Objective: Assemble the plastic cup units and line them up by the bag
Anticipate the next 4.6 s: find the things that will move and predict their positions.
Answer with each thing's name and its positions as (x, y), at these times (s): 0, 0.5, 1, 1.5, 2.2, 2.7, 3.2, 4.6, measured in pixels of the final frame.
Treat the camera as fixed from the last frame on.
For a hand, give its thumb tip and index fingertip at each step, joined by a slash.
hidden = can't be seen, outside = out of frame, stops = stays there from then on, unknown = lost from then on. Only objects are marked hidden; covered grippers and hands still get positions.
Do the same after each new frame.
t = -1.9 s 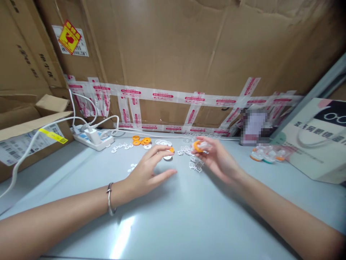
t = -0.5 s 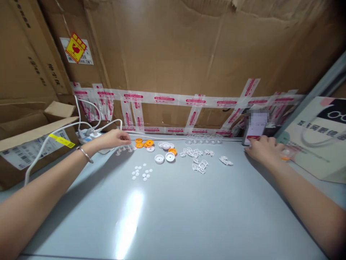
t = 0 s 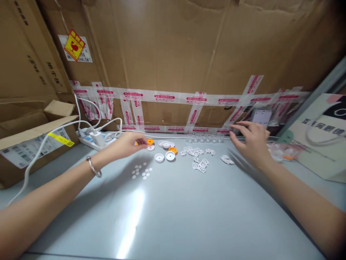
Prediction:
white round base: (151, 148) (151, 148) (150, 148) (171, 162) (177, 175) (176, 176) (176, 177) (176, 168)
small white gear: hidden hidden hidden hidden hidden hidden (128, 159) (172, 163)
left hand: (148, 148)/(148, 149) (180, 182)/(177, 181) (149, 147)/(152, 148) (162, 160)/(165, 166) (169, 174)/(175, 181) (170, 169)/(175, 172) (128, 163)/(129, 164) (172, 164)/(177, 166)
right hand: (232, 133)/(230, 128) (214, 143)/(209, 138) (211, 147)/(206, 143) (210, 148)/(204, 145) (178, 181)/(174, 175) (178, 181)/(174, 176) (180, 184)/(175, 174) (178, 175)/(172, 165)

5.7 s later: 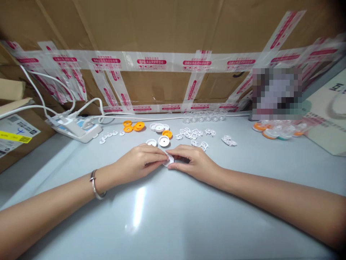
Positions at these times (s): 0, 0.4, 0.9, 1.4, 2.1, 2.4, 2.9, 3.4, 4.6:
small white gear: hidden hidden hidden hidden hidden (133, 152) (134, 152) (163, 155) hidden
left hand: (163, 163)/(171, 162) (160, 163)/(168, 161) (159, 163)/(169, 159) (160, 165)/(170, 160) (159, 163)/(170, 160) (142, 148)/(143, 150) (135, 151)/(137, 153) (157, 156)/(162, 158) (141, 157)/(143, 159)
right hand: (169, 167)/(163, 156) (169, 164)/(169, 159) (171, 162)/(168, 158) (171, 162)/(168, 162) (170, 163)/(169, 165) (170, 162)/(168, 163) (172, 163)/(169, 155) (169, 165)/(164, 159) (168, 166)/(164, 158)

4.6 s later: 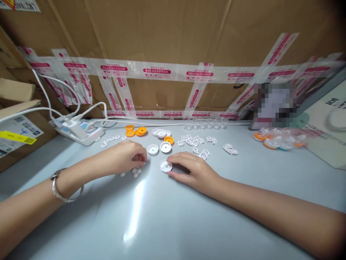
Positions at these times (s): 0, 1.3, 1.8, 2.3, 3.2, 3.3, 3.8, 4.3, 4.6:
orange plastic cup: (169, 140) (169, 140) (169, 140) (169, 140) (171, 133) (170, 134) (163, 157) (161, 163) (154, 157)
small white gear: (143, 163) (163, 167) (163, 167) (163, 167) hidden hidden hidden hidden hidden
left hand: (143, 163)/(144, 165) (159, 174)/(163, 170) (159, 173)/(163, 170) (159, 172)/(164, 170) (152, 156)/(157, 157) (152, 153)/(157, 152) (158, 153)/(164, 147) (162, 164)/(158, 163) (154, 160)/(162, 146)
right hand: (170, 173)/(166, 164) (174, 165)/(168, 167) (175, 167)/(167, 168) (174, 168)/(167, 168) (177, 135)/(174, 137) (176, 137)/(173, 139) (167, 157)/(169, 159) (160, 156)/(163, 155) (167, 176)/(165, 158)

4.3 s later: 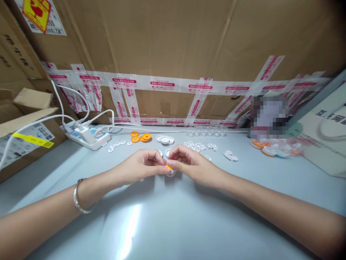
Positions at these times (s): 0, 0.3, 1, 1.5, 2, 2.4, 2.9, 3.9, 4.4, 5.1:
orange plastic cup: (169, 167) (161, 161) (164, 167) (165, 171) (165, 171) (165, 170) (165, 171) (167, 173) stops
white perforated plastic plate: hidden hidden hidden hidden hidden hidden (208, 139) (174, 154) (164, 146) (169, 164)
white plastic latch piece: hidden hidden hidden hidden hidden hidden hidden hidden (198, 158) (173, 165)
left hand: (170, 168)/(165, 167) (162, 164)/(169, 152) (164, 173)/(171, 163) (162, 173)/(175, 173) (163, 174)/(174, 171) (163, 174)/(175, 173) (163, 175)/(175, 165) (169, 160)/(172, 161) (166, 154)/(164, 158) (163, 169)/(164, 172)
right hand: (169, 160)/(170, 160) (174, 179)/(171, 162) (165, 179)/(169, 171) (165, 184)/(170, 171) (170, 177)/(168, 171) (168, 178)/(169, 172) (206, 143)/(207, 142) (183, 151)/(177, 153) (197, 160)/(195, 157) (170, 163)/(172, 160)

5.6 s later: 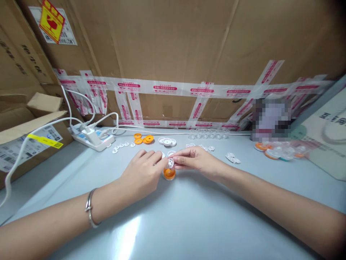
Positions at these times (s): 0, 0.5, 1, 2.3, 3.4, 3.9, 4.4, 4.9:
white perforated plastic plate: (170, 164) (168, 164) (169, 163) (168, 159) (170, 162) (170, 163) (167, 157) (167, 156)
white plastic latch piece: (171, 164) (170, 164) (170, 163) (170, 160) (172, 161) (171, 163) (168, 157) (168, 156)
left hand: (157, 165)/(161, 169) (160, 164)/(159, 169) (163, 163)/(159, 168) (156, 161)/(156, 167) (164, 164)/(160, 169) (172, 167)/(170, 163) (168, 158)/(164, 160) (167, 158)/(165, 159)
right hand: (172, 161)/(166, 158) (171, 167)/(167, 161) (171, 165)/(169, 161) (171, 164)/(166, 156) (171, 164)/(168, 161) (170, 167)/(174, 161) (197, 147)/(196, 149) (197, 151)/(196, 152)

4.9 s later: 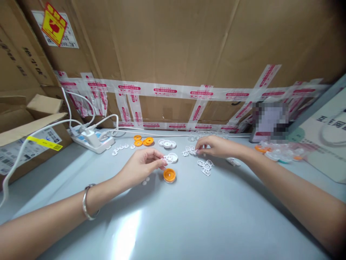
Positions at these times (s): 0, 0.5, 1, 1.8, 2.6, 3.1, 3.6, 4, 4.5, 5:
white perforated plastic plate: (168, 159) (170, 163) (170, 160) (170, 162) (171, 161) (172, 162) (174, 164) (176, 156) (171, 171) (170, 173)
white plastic latch piece: (168, 159) (171, 163) (171, 160) (171, 162) (171, 161) (173, 162) (174, 164) (176, 156) (171, 171) (171, 173)
white perforated plastic cover: (198, 152) (175, 161) (172, 158) (172, 161) (172, 161) (174, 161) (175, 164) (177, 155) (171, 170) (171, 172)
left hand: (167, 161)/(165, 162) (167, 164)/(171, 165) (169, 163)/(170, 159) (169, 161)/(170, 160) (170, 162)/(169, 161) (171, 165)/(169, 162) (169, 169)/(171, 167) (170, 179)/(170, 166) (172, 182)/(171, 173) (171, 182)/(170, 175)
right hand: (197, 153)/(196, 154) (175, 164)/(169, 159) (174, 160)/(170, 156) (174, 166)/(169, 160) (175, 166)/(174, 162) (171, 169)/(173, 156) (171, 171)/(174, 164) (176, 159)/(170, 153) (173, 170)/(169, 171) (173, 174)/(171, 177)

